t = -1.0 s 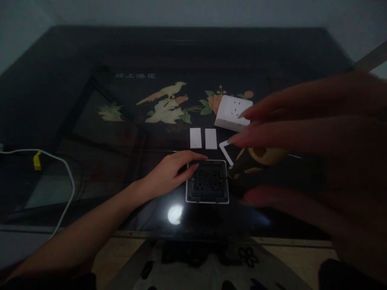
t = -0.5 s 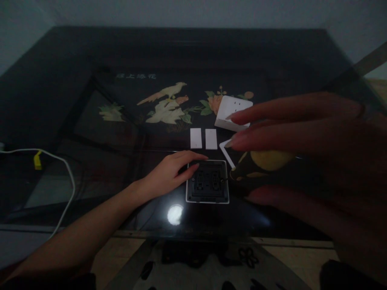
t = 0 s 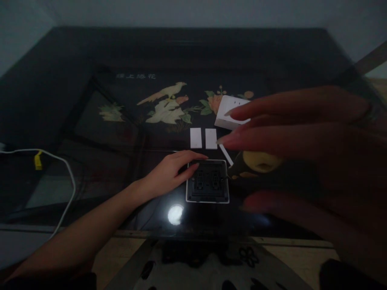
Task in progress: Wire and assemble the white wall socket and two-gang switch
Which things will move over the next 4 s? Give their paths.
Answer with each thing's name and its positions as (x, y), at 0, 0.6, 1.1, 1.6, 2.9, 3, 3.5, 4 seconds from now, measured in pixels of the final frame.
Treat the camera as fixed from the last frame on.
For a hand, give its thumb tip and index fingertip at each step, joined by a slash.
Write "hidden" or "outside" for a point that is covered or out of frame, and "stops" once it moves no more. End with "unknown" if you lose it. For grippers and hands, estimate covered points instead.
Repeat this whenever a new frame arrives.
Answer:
yellow and black screwdriver: (251, 166) (251, 155) (249, 159) (247, 163) (251, 154) (245, 158) (270, 137) (198, 168)
left hand: (197, 165)/(207, 161) (197, 165)/(207, 160) (197, 166)/(208, 160) (197, 165)/(208, 160) (198, 165)/(208, 160) (197, 166)/(208, 161) (198, 165)/(207, 159) (206, 181)/(207, 148)

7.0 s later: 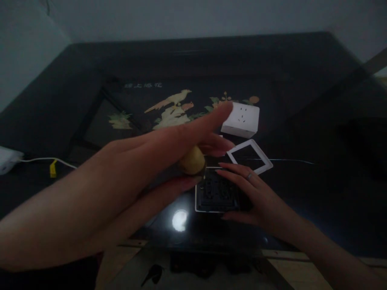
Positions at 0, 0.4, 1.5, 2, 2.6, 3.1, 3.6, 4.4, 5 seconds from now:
yellow and black screwdriver: (194, 164) (209, 163) (205, 174) (205, 170) (203, 173) (202, 168) (205, 172) (199, 181) hidden
left hand: (165, 179)/(176, 109) (115, 130)/(111, 85) unknown
right hand: (222, 212)/(215, 172) (222, 212)/(216, 172) (222, 213)/(218, 175) (221, 212)/(217, 176) (221, 211)/(216, 176) (221, 211)/(216, 175) (222, 220)/(220, 165) (230, 208)/(222, 165) (228, 209)/(222, 168)

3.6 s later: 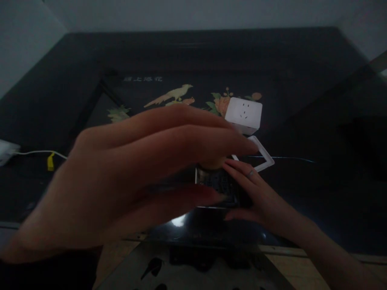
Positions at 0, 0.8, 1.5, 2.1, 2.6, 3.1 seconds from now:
yellow and black screwdriver: (209, 165) (202, 175) hidden hidden hidden (204, 172)
left hand: (216, 183)/(265, 168) (222, 184)/(225, 159) (217, 202)/(259, 177) (227, 199)/(258, 177) unknown
right hand: (221, 216)/(221, 162) (230, 205)/(223, 162) stops

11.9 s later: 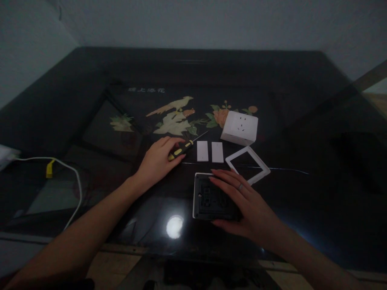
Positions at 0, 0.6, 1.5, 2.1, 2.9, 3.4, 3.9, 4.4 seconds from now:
dark gray switch module: (213, 196) (212, 198) (212, 199) (215, 203) (198, 191) stops
small silver screw: (200, 196) (200, 196) hidden hidden (176, 192) stops
left hand: (182, 154)/(184, 143) (201, 222)/(213, 173) (200, 216)/(211, 180) (203, 223)/(217, 180) (202, 202)/(202, 180) (199, 200)/(202, 177) (202, 198)/(207, 176) (202, 201)/(207, 182)
right hand: (214, 218)/(208, 180) (213, 220)/(209, 181) (212, 225)/(211, 184) (214, 222)/(213, 193) (194, 226)/(194, 192) (215, 193)/(211, 185) (218, 188)/(216, 193) (212, 195)/(211, 197)

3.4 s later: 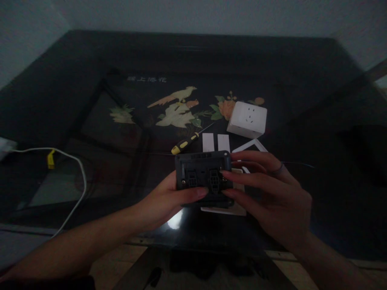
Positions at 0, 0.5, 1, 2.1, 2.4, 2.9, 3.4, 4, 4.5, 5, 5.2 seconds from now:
dark gray switch module: (204, 180) (206, 180) (207, 182) (210, 184) (218, 172) (223, 168) (222, 172) (219, 177) (220, 179) (222, 179) (223, 173)
small silver screw: (183, 183) (186, 182) (186, 184) (191, 180) (193, 178) (198, 174) (202, 171) hidden hidden hidden hidden
left hand: (210, 193)/(211, 170) (213, 191)/(216, 169) (214, 194)/(216, 174) (214, 194)/(217, 155) (208, 179)/(210, 153) (203, 170)/(205, 153) (199, 171)/(198, 157) (200, 181)/(209, 181) (159, 128)/(163, 128) (169, 131)/(173, 127) (183, 139)/(190, 134)
right hand: (226, 186)/(223, 178) (229, 181)/(227, 185) (224, 188)/(223, 190) (231, 171)/(231, 174) (235, 168)/(244, 175) (241, 166)/(248, 174) (239, 166)/(246, 175) (236, 163)/(244, 178) (239, 157)/(246, 176) (243, 157)/(250, 173) (242, 147)/(250, 165)

